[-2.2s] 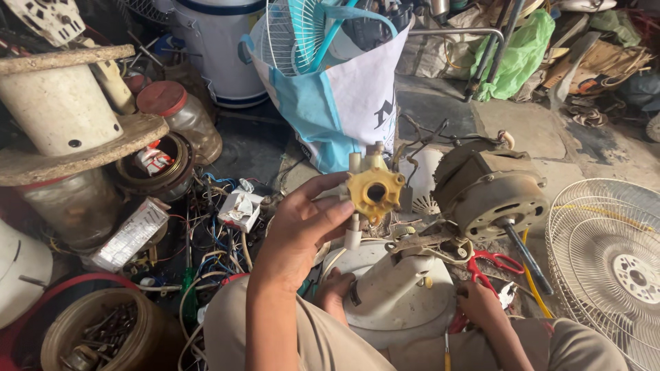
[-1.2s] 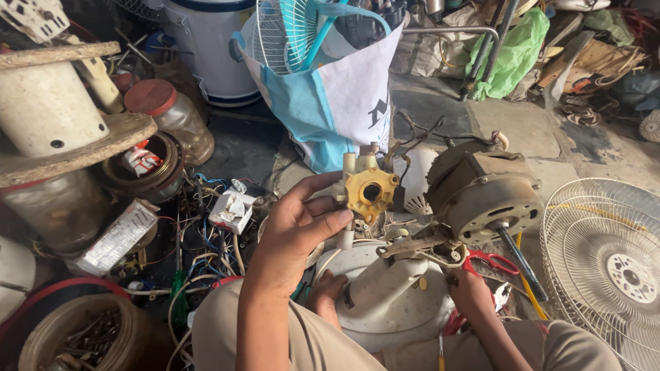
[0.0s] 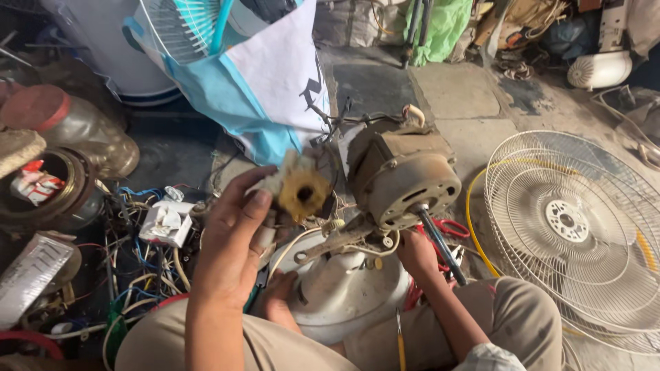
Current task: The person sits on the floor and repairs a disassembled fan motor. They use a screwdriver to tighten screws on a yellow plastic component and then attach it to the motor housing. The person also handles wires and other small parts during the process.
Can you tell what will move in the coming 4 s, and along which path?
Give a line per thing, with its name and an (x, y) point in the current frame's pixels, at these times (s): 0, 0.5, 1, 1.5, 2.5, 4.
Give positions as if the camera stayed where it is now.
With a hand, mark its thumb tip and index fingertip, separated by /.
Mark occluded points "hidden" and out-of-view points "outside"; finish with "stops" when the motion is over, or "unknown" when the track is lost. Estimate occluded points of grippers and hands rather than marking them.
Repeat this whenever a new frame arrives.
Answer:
yellow and cream plastic fan gearbox with white knob: (300, 191) (293, 198) (286, 200) (213, 185) (261, 247) (248, 309)
fan motor on white stand: (403, 175) (403, 175) (410, 175) (397, 203) (406, 203) (400, 226)
left hand: (265, 200)/(270, 177) (289, 220)/(269, 178) (294, 224)/(279, 177) (194, 212)/(177, 171) (287, 304)/(225, 237) outside/(205, 244)
right hand: (397, 240)/(399, 238) (435, 220)/(430, 213) (380, 205)/(450, 175) (450, 233)/(423, 140) (474, 215)/(450, 154) outside/(361, 310)

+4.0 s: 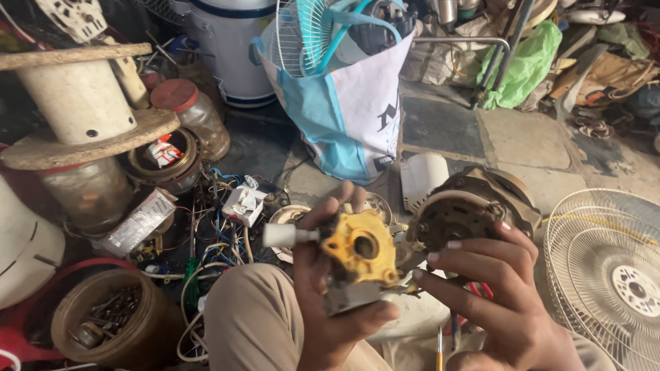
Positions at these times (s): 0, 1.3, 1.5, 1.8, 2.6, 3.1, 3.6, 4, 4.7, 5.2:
yellow and cream plastic fan gearbox with white knob: (359, 247) (384, 265) (390, 269) (393, 268) (403, 267) (368, 249) (423, 284) (389, 348) (398, 363) (395, 354)
fan motor on white stand: (474, 216) (485, 229) stops
left hand: (390, 311)/(327, 203) (401, 338)/(356, 225) (408, 347)/(361, 231) (419, 344)/(378, 235) (417, 345)/(375, 221) (389, 303)/(361, 208) (436, 352)/(368, 234) outside/(338, 340) outside outside
right hand: outside/(430, 277) (305, 249)/(296, 242) (312, 241)/(300, 251) (302, 271)/(287, 251) (311, 250)/(294, 256) (321, 210)/(294, 193) (422, 275)/(427, 222) (435, 346)/(412, 290) (482, 352)/(426, 291) (471, 350)/(429, 291)

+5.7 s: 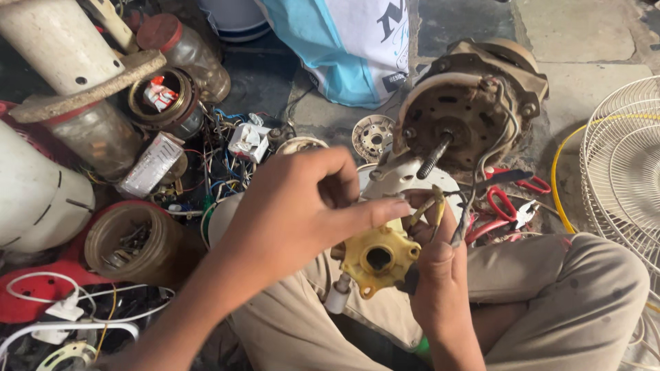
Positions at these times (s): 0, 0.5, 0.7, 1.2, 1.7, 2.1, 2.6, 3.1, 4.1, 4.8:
yellow and cream plastic fan gearbox with white knob: (377, 258) (375, 261) (373, 259) (385, 249) (389, 242) (383, 251) (385, 236) (415, 247) (408, 261) (406, 262)
left hand: (387, 214)/(341, 211) (397, 208)/(356, 210) (397, 203)/(360, 206) (375, 199)/(379, 198) (366, 196)/(359, 177) (348, 203)/(392, 193) (398, 229)/(394, 197) (347, 214)/(388, 199) (405, 287)/(391, 194) (407, 286)/(384, 197)
right hand: (444, 243)/(410, 195) (396, 245)/(397, 198) (398, 243)/(396, 199) (428, 231)/(403, 196) (462, 213)/(408, 195) (453, 202)/(404, 202) (416, 276)/(406, 248) (422, 310)/(404, 298) (447, 294)/(412, 323) (409, 318)/(429, 290)

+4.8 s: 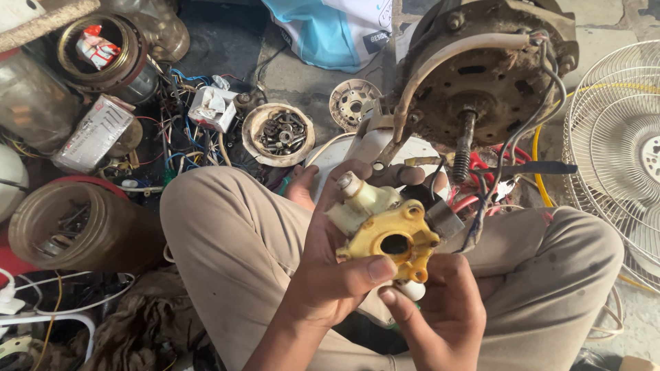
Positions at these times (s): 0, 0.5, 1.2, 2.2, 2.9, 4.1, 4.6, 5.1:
yellow and cream plastic fan gearbox with white knob: (389, 238) (404, 246) (398, 253) (398, 253) (390, 240) (378, 229) stops
left hand: (393, 266)/(367, 164) (440, 272)/(388, 183) (420, 316)/(397, 199) (426, 284)/(384, 193) (419, 268)/(361, 166) (409, 255)/(341, 168) (405, 255)/(345, 169) (412, 248)/(339, 165)
right hand: (390, 297)/(411, 266) (409, 299)/(413, 268) (415, 295)/(419, 285) (428, 316)/(429, 275) (422, 296)/(411, 274) (432, 260)/(423, 321) (392, 301)/(428, 259) (398, 288)/(415, 289)

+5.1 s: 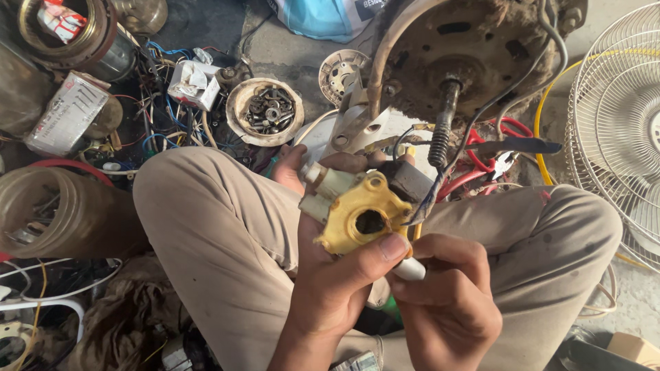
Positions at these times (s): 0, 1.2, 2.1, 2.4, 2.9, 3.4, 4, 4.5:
yellow and cream plastic fan gearbox with white knob: (364, 214) (357, 226) (409, 263) (406, 256) (375, 225) (373, 225) (379, 228) (379, 221)
left hand: (398, 239)/(321, 147) (377, 247)/(335, 157) (448, 321)/(397, 186) (436, 305)/(388, 172) (411, 257)/(355, 155) (416, 257)/(344, 154) (414, 270)/(373, 169) (415, 255)/(371, 158)
right hand: (386, 278)/(405, 280) (389, 295)/(401, 256) (424, 313)/(438, 283) (420, 303)/(443, 272) (433, 279)/(390, 275) (418, 261)/(402, 313) (423, 280)/(387, 259) (430, 277)/(387, 291)

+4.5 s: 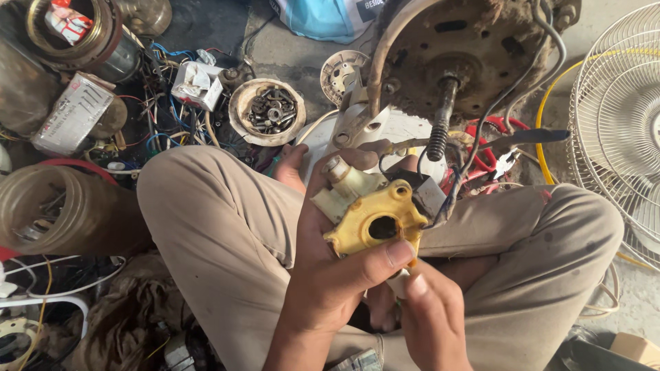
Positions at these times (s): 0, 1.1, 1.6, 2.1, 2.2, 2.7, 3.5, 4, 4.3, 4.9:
yellow and cream plastic fan gearbox with white knob: (375, 218) (362, 223) (447, 190) stops
fan motor on white stand: (471, 46) (471, 46) (471, 46) (471, 46) (471, 46) (478, 61) (484, 62) (486, 68) (498, 60) (493, 57)
screwdriver with green handle and yellow shaft: (419, 248) (419, 248) (419, 268) (419, 282) (429, 306) outside outside hidden hidden hidden
left hand: (406, 250)/(365, 155) (381, 239)/(363, 169) (353, 248)/(354, 243) (350, 205)/(309, 162) (368, 187)/(320, 132) (411, 132)/(392, 114) (406, 152)/(404, 123) (441, 175)/(388, 69) (484, 170)/(406, 46) (480, 150)/(412, 55)
right hand: (425, 274)/(383, 288) (376, 244)/(362, 235) (415, 221)/(398, 221) (403, 214)/(401, 207) (399, 214)/(394, 211) (398, 218)/(391, 218) (435, 281)/(425, 257) (462, 302)/(457, 245) (469, 295)/(466, 230) (487, 292)/(478, 228)

